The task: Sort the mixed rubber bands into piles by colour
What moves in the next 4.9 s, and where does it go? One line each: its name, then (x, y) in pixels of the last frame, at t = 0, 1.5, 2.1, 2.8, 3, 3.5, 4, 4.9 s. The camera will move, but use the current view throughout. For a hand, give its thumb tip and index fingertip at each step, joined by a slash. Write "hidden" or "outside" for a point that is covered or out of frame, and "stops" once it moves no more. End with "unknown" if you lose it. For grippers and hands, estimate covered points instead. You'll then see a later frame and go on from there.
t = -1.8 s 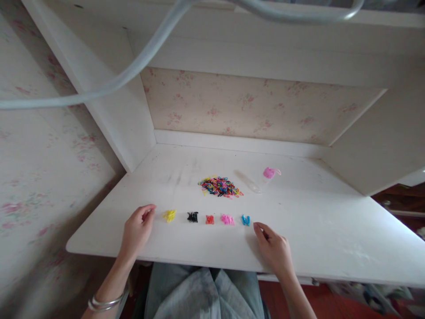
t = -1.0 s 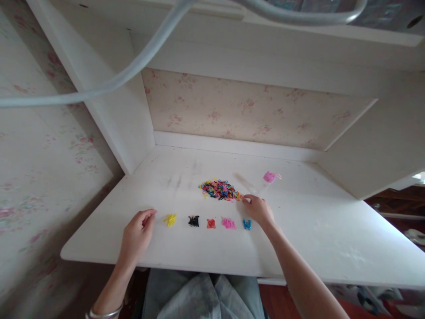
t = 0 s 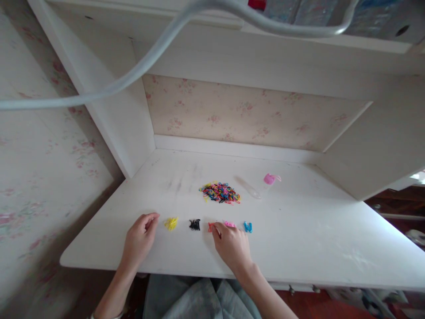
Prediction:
red rubber band: hidden hidden hidden hidden (242, 204) (244, 202) (248, 203) (214, 225)
left hand: (157, 219)/(158, 217) (216, 234)/(214, 233) (213, 233)/(211, 231) (192, 237)/(193, 235) stops
right hand: (216, 227)/(214, 232) (245, 248)/(240, 249) (245, 248)/(240, 248) (240, 211)/(238, 212) (241, 206)/(241, 203) (246, 203)/(244, 206) (253, 203)/(250, 207) (218, 227)/(218, 231)

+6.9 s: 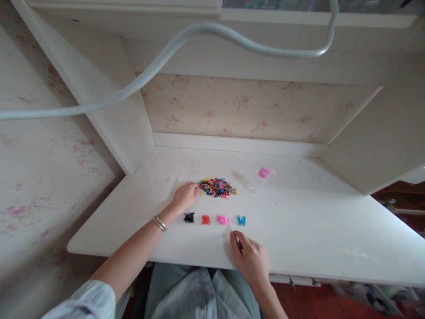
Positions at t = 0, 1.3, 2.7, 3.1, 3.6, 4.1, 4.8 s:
red rubber band: (199, 187) (207, 219) hidden hidden hidden hidden hidden
red rubber band: hidden hidden hidden (225, 198) (224, 196) (208, 215) (203, 218)
left hand: (198, 189)/(199, 190) (205, 221)/(206, 225) (185, 225)/(174, 240) (185, 226)/(175, 239) (187, 227)/(176, 240) stops
right hand: (233, 236)/(232, 236) (234, 236)/(232, 237) (233, 210)/(232, 211) (228, 201)/(227, 200) (226, 196)/(226, 199) (213, 215)/(211, 219) (203, 222)/(203, 226)

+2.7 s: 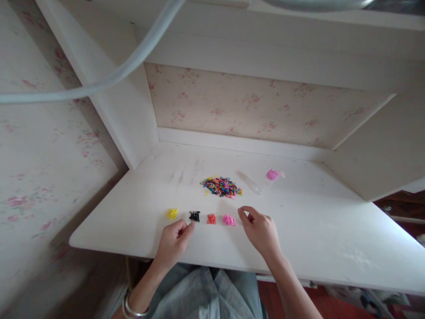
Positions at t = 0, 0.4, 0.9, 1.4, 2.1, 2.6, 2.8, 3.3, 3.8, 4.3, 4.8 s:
red rubber band: hidden (231, 198) (230, 196) (215, 215) (210, 218) (210, 218) (210, 219) hidden hidden hidden hidden
pink rubber band: hidden hidden hidden hidden hidden hidden hidden hidden (239, 195) (241, 213) (233, 223)
right hand: (241, 211)/(239, 212) (234, 201)/(232, 200) (233, 197)/(232, 199) (220, 215)/(218, 219) (210, 222)/(209, 226) (210, 223)/(210, 225) (212, 223)/(211, 227) (238, 201)/(238, 201) (240, 196)/(239, 200) (244, 214)/(241, 216) (237, 227)/(234, 227)

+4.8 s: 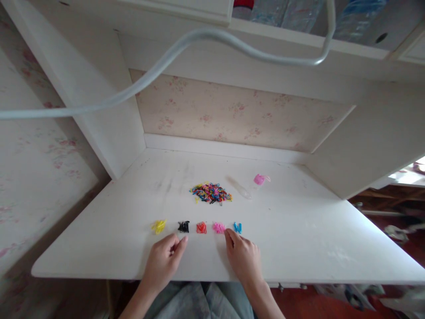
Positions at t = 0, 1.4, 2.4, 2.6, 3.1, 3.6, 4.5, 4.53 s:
black rubber band: hidden (223, 200) (179, 227) (179, 226) (180, 226) hidden hidden hidden
left hand: (186, 242)/(174, 255) (222, 203)/(219, 206) (174, 232)/(174, 231) (175, 230)/(174, 231) (177, 232)/(177, 233) (176, 234)/(177, 231) (197, 209)/(194, 210) (198, 208)/(194, 208)
right hand: (228, 234)/(225, 235) (239, 240)/(234, 238) (236, 241)/(233, 240) stops

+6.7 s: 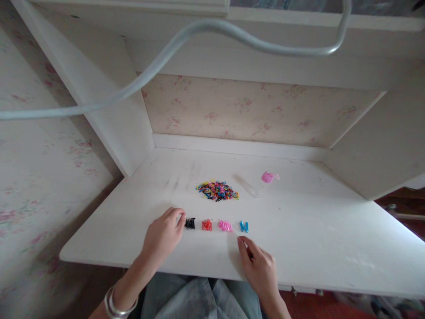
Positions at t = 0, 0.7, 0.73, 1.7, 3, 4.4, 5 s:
yellow rubber band: hidden (202, 188) (201, 188) (166, 219) hidden hidden hidden
left hand: (183, 215)/(183, 214) (201, 191)/(201, 193) (200, 190)/(200, 192) (163, 223)/(162, 221) (170, 229)/(165, 225) (167, 232)/(164, 233) (166, 233)/(165, 233)
right hand: (241, 244)/(238, 240) (242, 244)/(238, 240) (243, 244)/(238, 240) (245, 206)/(243, 204) (246, 199)/(245, 199) (250, 196)/(248, 199) (248, 200)/(245, 200)

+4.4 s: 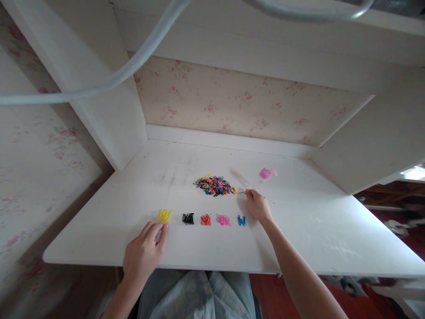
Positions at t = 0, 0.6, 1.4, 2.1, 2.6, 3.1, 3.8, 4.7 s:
small tangle of coloured rubber bands: (242, 191) (241, 193) (240, 193) (243, 190) (240, 187) (240, 186) (240, 189) (227, 205)
left hand: (166, 229)/(163, 230) (165, 230)/(163, 230) (166, 230)/(163, 231) (166, 230)/(163, 231) (166, 229)/(163, 230) (165, 229)/(162, 229) (164, 230)/(162, 230) (195, 230)/(196, 224)
right hand: (247, 191)/(244, 194) (246, 195)/(242, 195) (246, 198)/(243, 196) (248, 192)/(244, 192) (244, 188)/(242, 193) (243, 186)/(240, 187) (243, 186)/(239, 189) (231, 202)/(227, 213)

